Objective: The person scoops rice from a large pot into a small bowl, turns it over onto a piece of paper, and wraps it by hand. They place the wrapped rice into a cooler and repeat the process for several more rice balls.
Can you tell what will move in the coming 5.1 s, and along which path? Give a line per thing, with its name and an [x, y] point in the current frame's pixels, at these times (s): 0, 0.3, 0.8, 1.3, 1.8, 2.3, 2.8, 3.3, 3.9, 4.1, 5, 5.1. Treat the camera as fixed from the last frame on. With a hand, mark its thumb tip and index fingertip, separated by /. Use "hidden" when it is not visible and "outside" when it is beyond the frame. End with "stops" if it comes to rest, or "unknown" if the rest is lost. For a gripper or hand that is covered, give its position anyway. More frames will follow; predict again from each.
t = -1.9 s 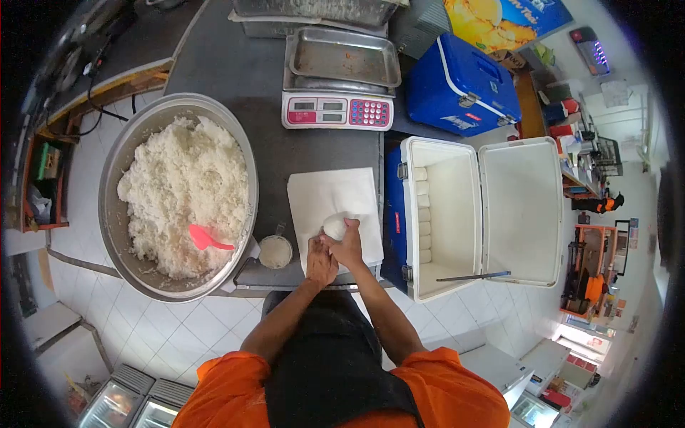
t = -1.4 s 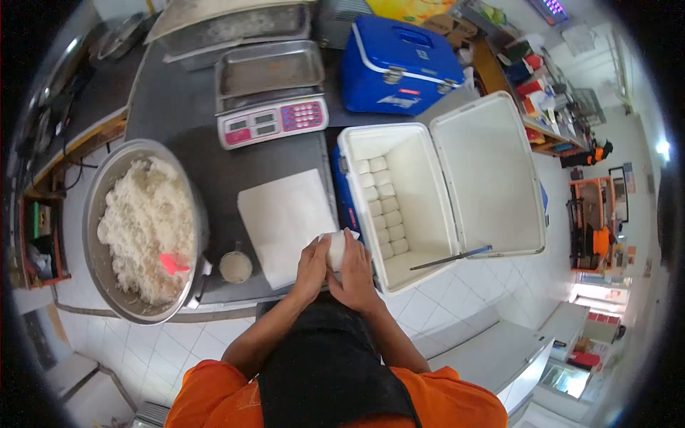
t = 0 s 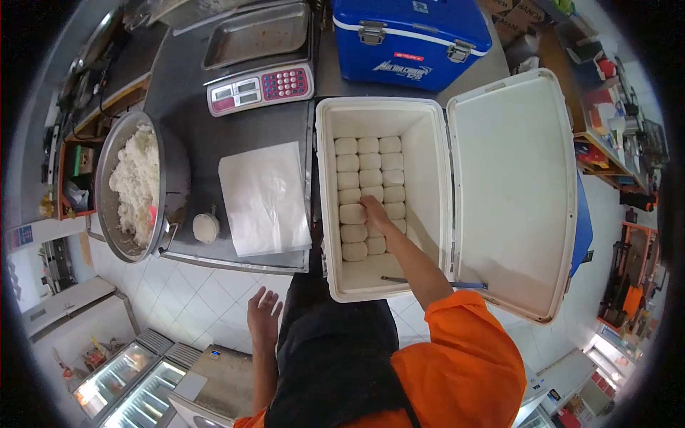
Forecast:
small metal cup: [205, 227] [205, 227] [205, 227] [219, 238] [239, 201] [184, 281] [137, 265] [133, 258] stops
pink rice paddle: [153, 213] [153, 213] [153, 213] [153, 213] [153, 213] [153, 213] [147, 203] [136, 214] [148, 229] [140, 224] [163, 224] [150, 226]
molded rice ball: [204, 227] [204, 227] [204, 227] [224, 237] [244, 219] [264, 203] stops
left hand: [257, 298]/[265, 287] [231, 291]/[243, 282] [191, 260]/[196, 259] [210, 221]/[229, 222] [254, 220]/[242, 200] [177, 282]/[178, 274] [125, 267]/[131, 258] [117, 254]/[132, 252] stops
right hand: [363, 197]/[359, 200] [364, 200]/[359, 202] [208, 252]/[200, 211] [205, 261]/[222, 214] [276, 287]/[310, 273] [141, 242]/[140, 236] [141, 207]/[147, 200] [130, 219]/[132, 211] [141, 230]/[144, 232] [131, 221]/[136, 222] [154, 221]/[158, 221] [140, 219]/[144, 220]

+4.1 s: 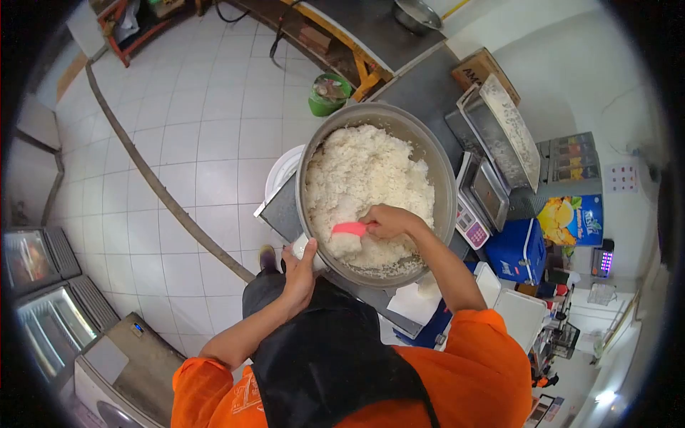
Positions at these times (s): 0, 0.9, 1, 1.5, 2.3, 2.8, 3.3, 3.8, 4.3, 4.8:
small metal cup: [303, 249] [300, 248] [301, 249] [301, 248] [298, 247] [297, 247] [342, 228] [377, 209] [385, 208] [357, 190]
pink rice paddle: [349, 229] [363, 249] [370, 247] [386, 253] [339, 215] [353, 249] [399, 204] [384, 205] [389, 220] [387, 214]
left hand: [310, 240]/[301, 239] [310, 239]/[294, 241] [309, 239]/[293, 240] [309, 238]/[295, 239] [308, 239]/[295, 236] [308, 239]/[294, 237] [329, 216]/[334, 210] [369, 190]/[383, 195] [380, 188]/[393, 194] [349, 168]/[364, 170]
right hand: [370, 230]/[368, 232] [377, 246]/[375, 247] [387, 241]/[384, 244] [400, 254]/[401, 249] [365, 213]/[357, 207] [371, 243]/[367, 246] [400, 211]/[399, 217] [407, 235]/[406, 217] [409, 236]/[403, 234] [416, 229]/[412, 219]

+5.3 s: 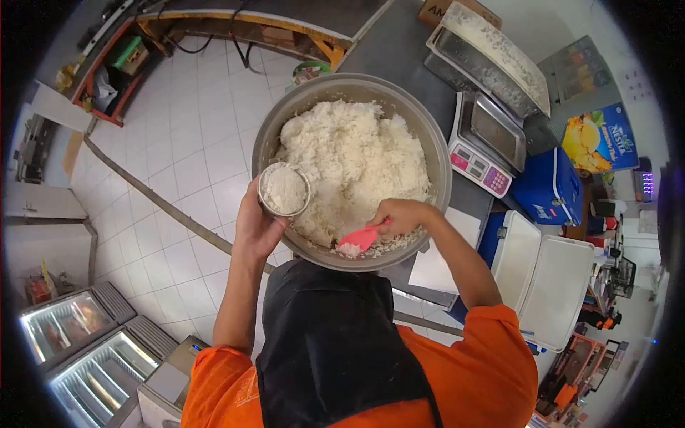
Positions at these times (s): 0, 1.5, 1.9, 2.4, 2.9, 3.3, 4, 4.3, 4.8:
small metal cup: [284, 189] [342, 222] [432, 289] [402, 250] stops
pink rice paddle: [360, 240] hidden [365, 210] stops
white wrapping paper sheet: [442, 258] [442, 258] [442, 258] [442, 258] [451, 250] [455, 251] [451, 257] [457, 256] [453, 250]
molded rice ball: [284, 188] [342, 221] [433, 289] [403, 250] stops
left hand: [262, 176]/[284, 168] [321, 205]/[348, 197] [391, 281]/[400, 290] [437, 287]/[431, 288] [443, 279]/[438, 270] [434, 276]/[434, 271] [436, 251]/[436, 242] [451, 275]/[458, 265] [452, 276]/[457, 265]
right hand: [379, 235]/[374, 234] [329, 262]/[395, 195] [417, 300]/[467, 280] [439, 278]/[454, 257] [454, 274]/[455, 274] [465, 276]/[466, 271] [469, 262]/[467, 259] [471, 250]/[472, 245] [456, 240]/[460, 227]

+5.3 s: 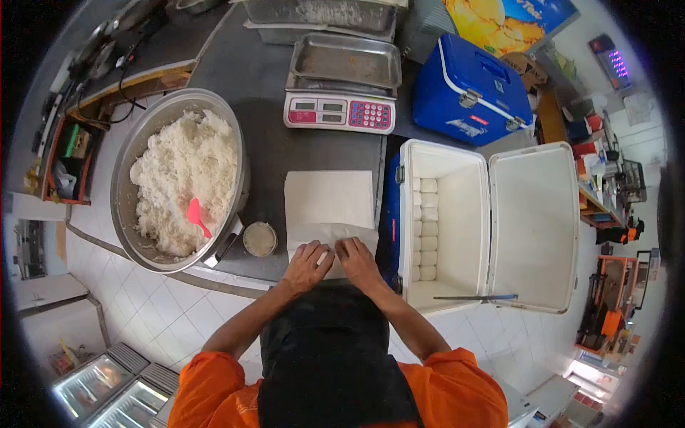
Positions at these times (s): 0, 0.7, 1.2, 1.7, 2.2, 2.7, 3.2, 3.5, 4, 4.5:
molded rice ball: [336, 234] [334, 233] [332, 236] [328, 234] [423, 270] [407, 218] [401, 226] [402, 225] hidden hidden
white wrapping paper sheet: [334, 235] [333, 233] [332, 236] [330, 234] [420, 270] [405, 218] [400, 226] [401, 225] hidden hidden
left hand: [329, 263]/[330, 250] [316, 226]/[314, 216] [319, 249]/[319, 228] [322, 255]/[328, 240] [416, 257]/[417, 260] [389, 261]/[379, 251] [339, 312]/[336, 303] [333, 309]/[330, 301] [266, 281]/[273, 276] [245, 254]/[252, 253]
right hand: [342, 254]/[341, 247] [357, 232]/[360, 228] [338, 250]/[345, 229] [319, 238]/[340, 229] [416, 284]/[439, 259] [407, 222]/[403, 209] [401, 218]/[396, 217] [407, 219]/[402, 215] [427, 208]/[429, 205] [257, 253]/[279, 223]

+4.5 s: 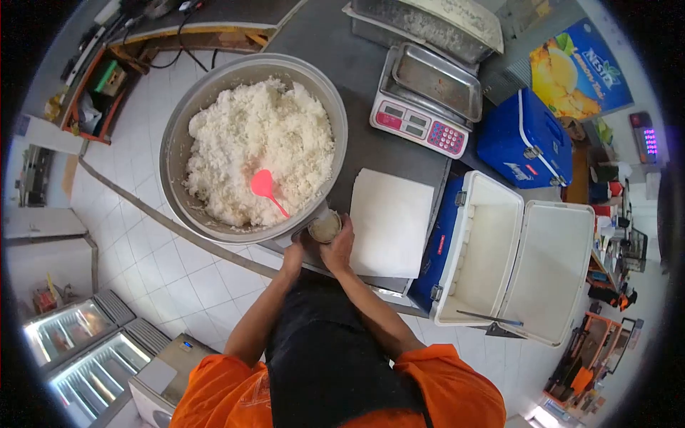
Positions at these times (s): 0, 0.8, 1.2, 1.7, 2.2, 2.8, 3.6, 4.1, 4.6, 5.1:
small metal cup: [324, 226] [397, 230] [311, 273] [212, 253] [182, 217] [176, 216] [175, 216] [147, 217] [218, 173] [163, 168]
pink rice paddle: [263, 184] [263, 184] [263, 184] [255, 185] [271, 86] [232, 176] [246, 206] [263, 186] [220, 173] [228, 208]
molded rice ball: [324, 226] [372, 229] [394, 230] stops
left hand: [298, 236]/[302, 236] [404, 248]/[411, 233] [300, 259]/[312, 258] [186, 253]/[198, 246] [180, 214]/[185, 207] [176, 213]/[180, 204] [176, 211]/[178, 204] [139, 219]/[148, 208] [211, 157]/[226, 157] [149, 160]/[165, 150]
right hand: [314, 238]/[348, 215] [410, 311]/[436, 303] [405, 279]/[410, 275] [261, 194]/[263, 185] [271, 94]/[281, 91] [232, 183]/[239, 179] [253, 204]/[252, 203] [257, 188]/[264, 197] [229, 200]/[229, 174] [240, 208]/[236, 204]

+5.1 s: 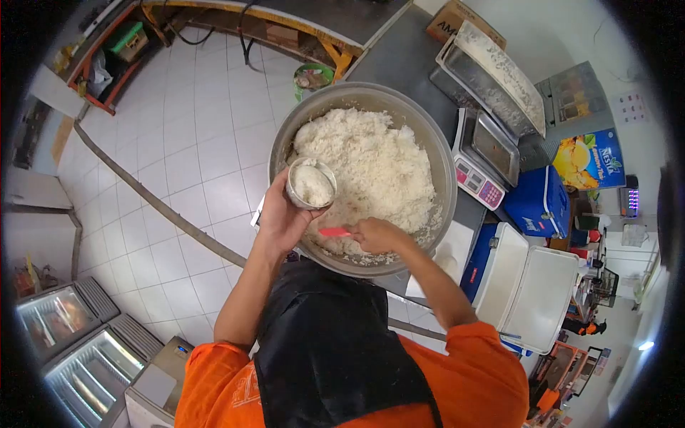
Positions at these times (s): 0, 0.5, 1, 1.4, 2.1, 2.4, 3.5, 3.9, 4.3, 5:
small metal cup: [310, 184] [322, 183] [375, 203] [385, 203] [388, 201] [384, 193] [375, 204] [368, 209] [459, 281] [429, 260]
pink rice paddle: [334, 232] [382, 232] [382, 203] [401, 187] [392, 194] [388, 196] [385, 204] [390, 222] stops
left hand: [289, 168]/[312, 162] [300, 166]/[321, 161] [368, 184]/[380, 187] [373, 182]/[388, 186] [375, 182]/[391, 183] [373, 176]/[391, 180] [368, 183]/[386, 184] [349, 192]/[366, 178] [403, 250]/[404, 245] [440, 299]/[434, 292]
right hand: [357, 236]/[346, 229] [400, 230]/[391, 236] [398, 234]/[399, 208] [424, 226]/[425, 198] [434, 222]/[426, 198] [409, 225]/[402, 220] [413, 226]/[409, 229] [374, 252]/[430, 198] [433, 292]/[491, 275] [456, 285]/[462, 278]

